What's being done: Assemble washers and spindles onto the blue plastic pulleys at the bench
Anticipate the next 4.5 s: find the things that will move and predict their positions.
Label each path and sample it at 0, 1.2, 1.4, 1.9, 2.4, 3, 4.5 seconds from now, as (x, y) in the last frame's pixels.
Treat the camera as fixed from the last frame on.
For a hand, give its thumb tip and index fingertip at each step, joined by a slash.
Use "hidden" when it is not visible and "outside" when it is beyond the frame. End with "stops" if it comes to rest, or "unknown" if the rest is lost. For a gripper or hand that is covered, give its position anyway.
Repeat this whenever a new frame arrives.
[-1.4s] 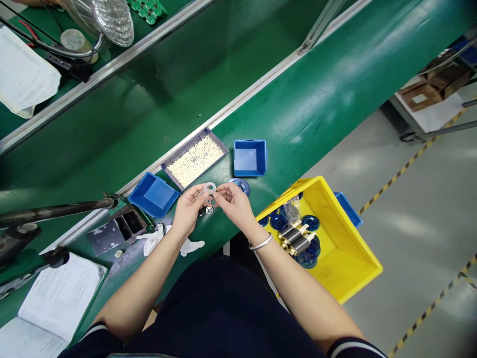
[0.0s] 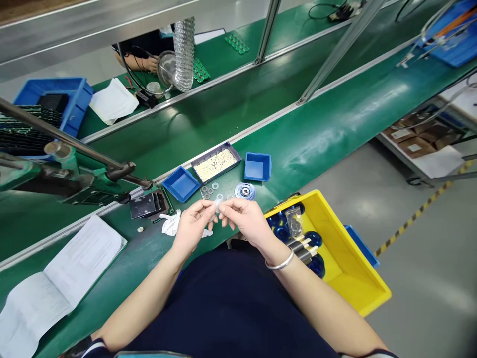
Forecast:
small stack of white washers: (216, 207) (213, 211) (214, 211) (214, 212) (217, 209) (206, 210) (228, 180)
left hand: (216, 206)/(218, 207) (209, 216)/(213, 216) (210, 215)/(213, 216) (210, 214)/(216, 214) (215, 216)/(218, 211) (205, 205)/(208, 209) (225, 200)/(226, 195)
right hand: (218, 206)/(218, 212) (223, 211)/(219, 213) (223, 213)/(216, 213) (236, 215)/(230, 212) (221, 215)/(217, 219) (247, 191)/(245, 195) (244, 214)/(242, 210)

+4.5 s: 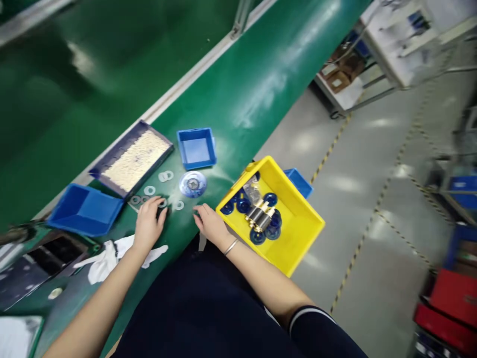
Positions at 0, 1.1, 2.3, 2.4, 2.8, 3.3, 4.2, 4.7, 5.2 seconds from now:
blue plastic pulley: hidden (276, 223) (178, 246) (165, 248) (147, 260) (161, 253) (155, 249) (143, 257) (142, 263)
white washer: (173, 200) (173, 200) (173, 200) (173, 200) (173, 200) (163, 202) (167, 225) (149, 254) (146, 262)
left hand: (168, 208)/(168, 199) (187, 221)/(183, 210) (166, 243)/(170, 241) (154, 246)/(157, 243) (136, 256)/(139, 253) (152, 257)/(160, 246) (146, 254)/(154, 237) (130, 264)/(140, 242) (147, 265)/(142, 241)
right hand: (196, 217)/(194, 210) (273, 224)/(282, 221) (193, 236)/(191, 226) (186, 227)/(184, 219) (171, 215)/(162, 207) (164, 209)/(158, 201) (164, 236)/(171, 226) (157, 263)/(146, 247) (157, 276)/(139, 254)

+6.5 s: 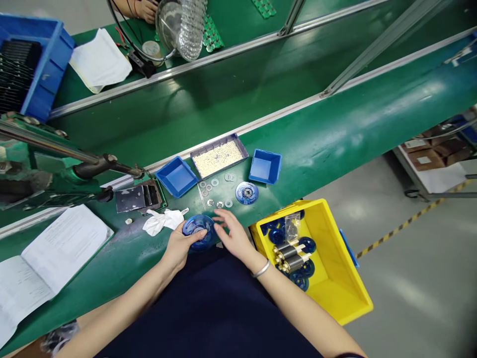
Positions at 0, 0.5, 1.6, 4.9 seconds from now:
blue plastic pulley: (199, 232) (200, 235) (214, 233) (273, 271)
white washer: (220, 205) hidden (218, 233) hidden
left hand: (207, 231)/(199, 222) (205, 231)/(200, 224) (213, 226)/(215, 223) (284, 276)/(267, 256)
right hand: (218, 226)/(214, 211) (220, 211)/(215, 205) (218, 239)/(215, 226) unknown

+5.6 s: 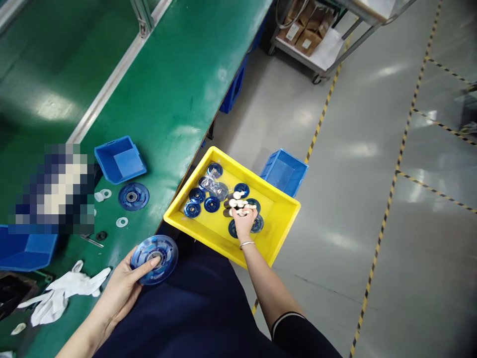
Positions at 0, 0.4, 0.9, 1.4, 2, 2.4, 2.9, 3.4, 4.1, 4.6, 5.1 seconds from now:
blue plastic pulley: (154, 260) (158, 253) (151, 253) (111, 266) outside outside outside outside outside outside outside
bundle of white-tipped metal spindles: (238, 205) (235, 204) (230, 208) (228, 207) (224, 207) stops
left hand: (161, 257)/(157, 242) (164, 251)/(159, 238) (159, 253)/(156, 237) (123, 253)/(132, 244) (66, 308)/(73, 284) (40, 329)/(52, 309) (3, 336)/(31, 312) (33, 335)/(43, 313) (44, 305)/(46, 301) (41, 298)/(53, 287) (56, 288)/(63, 282)
right hand: (234, 209)/(241, 211) (228, 208)/(236, 209) (223, 215)/(231, 212) unknown

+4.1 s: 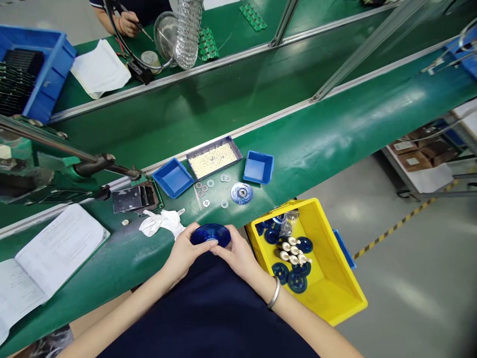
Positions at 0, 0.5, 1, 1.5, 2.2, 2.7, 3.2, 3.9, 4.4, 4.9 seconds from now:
blue plastic pulley: (210, 236) (210, 232) (208, 230) (208, 227) (203, 222) stops
white washer: (210, 183) (210, 183) (210, 183) (210, 183) (217, 191) (205, 203) (197, 207) (207, 207) (207, 218) (213, 231)
dark metal ring: hidden hidden hidden (205, 187) (205, 187) (205, 187) (205, 188) (212, 206) (208, 218) (213, 230)
left hand: (215, 240)/(205, 235) (213, 234)/(207, 228) (212, 231)/(206, 227) (211, 226)/(209, 214) (206, 221)/(205, 208) (204, 204)/(204, 202) (196, 204)/(195, 204) (205, 204)/(209, 205) (211, 221)/(213, 214) (219, 235)/(217, 225)
right hand: (210, 246)/(219, 233) (208, 244)/(218, 226) (208, 239)/(214, 224) (215, 195)/(214, 190) (217, 194)/(217, 195) (207, 210)/(205, 209) (205, 191)/(205, 186) (212, 212)/(212, 205) (210, 230)/(207, 213) (213, 238)/(208, 223)

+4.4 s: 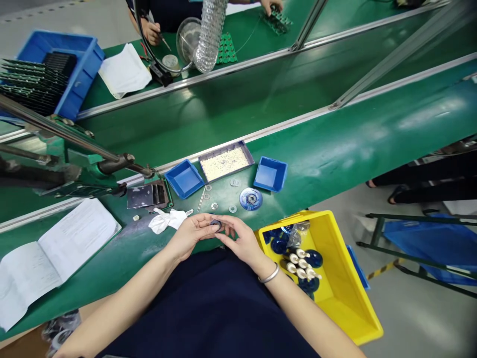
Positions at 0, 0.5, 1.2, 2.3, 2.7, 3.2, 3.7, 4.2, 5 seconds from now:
white washer: (216, 224) (223, 240) (225, 258) hidden hidden outside (72, 302) (75, 297) (76, 296)
dark metal ring: (217, 224) (222, 237) (217, 253) hidden hidden (92, 345) (86, 289) (90, 285) (90, 285)
left hand: (220, 227)/(221, 220) (226, 242)/(225, 232) (221, 260)/(220, 249) (196, 316)/(205, 285) outside/(166, 345) outside outside/(120, 354) (109, 292)/(107, 286) (108, 298)/(111, 288)
right hand: (218, 235)/(216, 218) (220, 244)/(217, 228) (215, 263)/(211, 247) (202, 299)/(191, 286) outside (85, 337)/(97, 336) (85, 290)/(87, 286) (93, 284)/(91, 283) (93, 283)/(91, 283)

